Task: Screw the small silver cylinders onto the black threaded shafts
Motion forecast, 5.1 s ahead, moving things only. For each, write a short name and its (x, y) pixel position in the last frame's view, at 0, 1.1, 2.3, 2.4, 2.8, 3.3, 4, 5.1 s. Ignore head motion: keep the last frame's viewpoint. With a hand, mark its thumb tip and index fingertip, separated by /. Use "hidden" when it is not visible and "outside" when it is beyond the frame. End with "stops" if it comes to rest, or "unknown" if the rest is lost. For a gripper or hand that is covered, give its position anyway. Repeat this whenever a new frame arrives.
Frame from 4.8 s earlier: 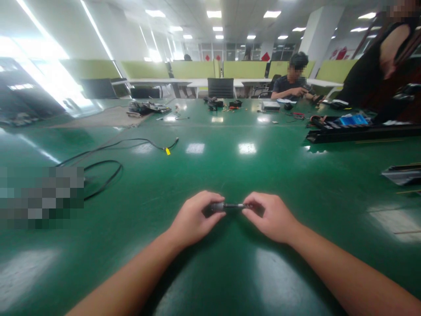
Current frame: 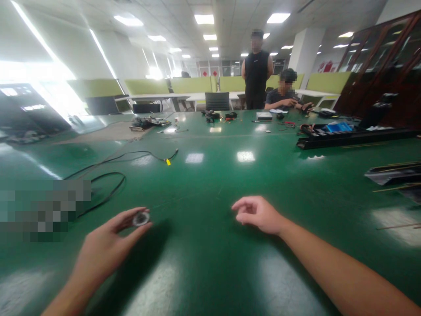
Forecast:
right hand: (236, 220)/(233, 211) (237, 224)/(231, 214) (236, 229)/(230, 221) (235, 229)/(229, 221) (235, 224)/(230, 220) (235, 222)/(231, 220) stops

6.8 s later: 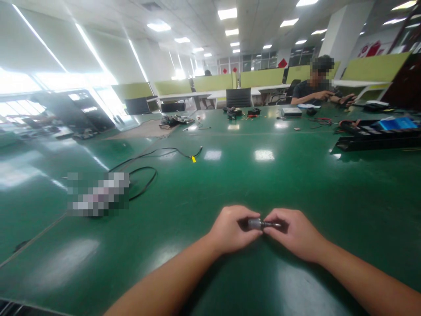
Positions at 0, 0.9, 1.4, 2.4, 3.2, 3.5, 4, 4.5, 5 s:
small silver cylinder: (264, 224) (265, 222) (266, 220) (268, 219) (269, 218) stops
left hand: (261, 231)/(261, 220) (260, 229)/(260, 217) (258, 228)/(259, 216) (257, 226)/(258, 214) (255, 224)/(256, 212) stops
right hand: (267, 229)/(266, 229) (269, 227)/(268, 228) (269, 225)/(268, 226) (270, 225)/(270, 225) (272, 223)/(271, 224) stops

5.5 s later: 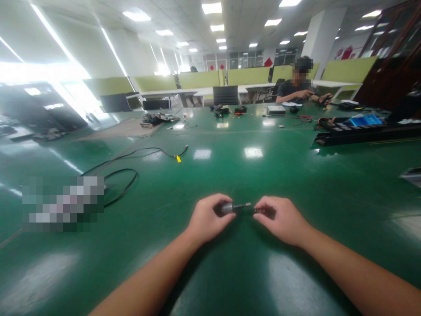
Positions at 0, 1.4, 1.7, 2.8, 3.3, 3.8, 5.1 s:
black threaded shaft with gray collar: (231, 208) (95, 262) (95, 262) (95, 262) (95, 262) hidden (238, 217)
small silver cylinder: (257, 211) (254, 229) hidden hidden hidden hidden hidden
left hand: (233, 214)/(233, 204) (218, 252)/(222, 226) (277, 257)/(279, 246) unknown
right hand: (257, 216)/(257, 216) (255, 244)/(252, 231) (265, 251)/(262, 239) (258, 249)/(246, 231) (258, 249)/(245, 232) (258, 249)/(245, 231) (248, 222)/(242, 221)

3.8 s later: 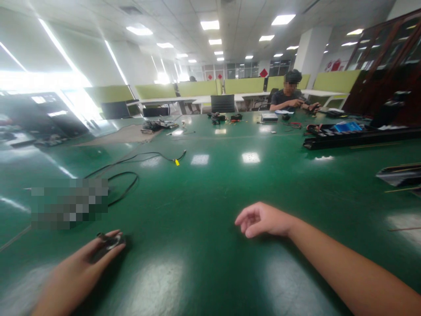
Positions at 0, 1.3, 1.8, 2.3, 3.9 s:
smartphone: (74, 201) (74, 201) hidden hidden (80, 189)
right hand: (246, 240)/(236, 226) (239, 217)/(234, 218) (240, 216)/(237, 217) (240, 218)/(237, 219) (240, 219)/(236, 220)

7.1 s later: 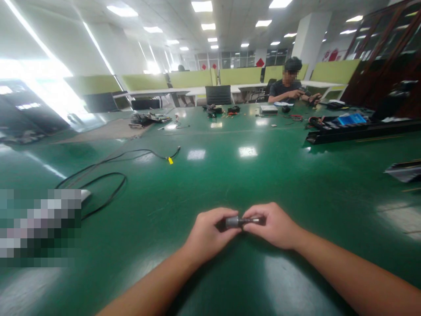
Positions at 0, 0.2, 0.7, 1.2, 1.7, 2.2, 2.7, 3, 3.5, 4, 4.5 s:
black threaded shaft with gray collar: (236, 222) (235, 221) (234, 221) (233, 220) (233, 219) (232, 218) (231, 217) (231, 217) (230, 216) (229, 214) (228, 213)
small silver cylinder: (244, 221) (245, 220) (246, 220) (246, 218) (246, 217) (247, 216) (247, 216) (247, 216) (247, 215) stops
left hand: (240, 229)/(239, 217) (239, 230)/(238, 217) (237, 229)/(237, 216) (237, 227)/(236, 214) (235, 226)/(235, 213) (235, 225)/(234, 212) (234, 225)/(233, 212) (234, 224)/(233, 212) (233, 224)/(232, 211) stops
right hand: (246, 228)/(241, 224) (245, 226)/(242, 224) (246, 226)/(243, 224) (246, 224)/(245, 221) (247, 224)/(246, 221) (247, 223)/(246, 220) (248, 222)/(246, 220) (248, 222)/(246, 219) (249, 221)/(246, 218) stops

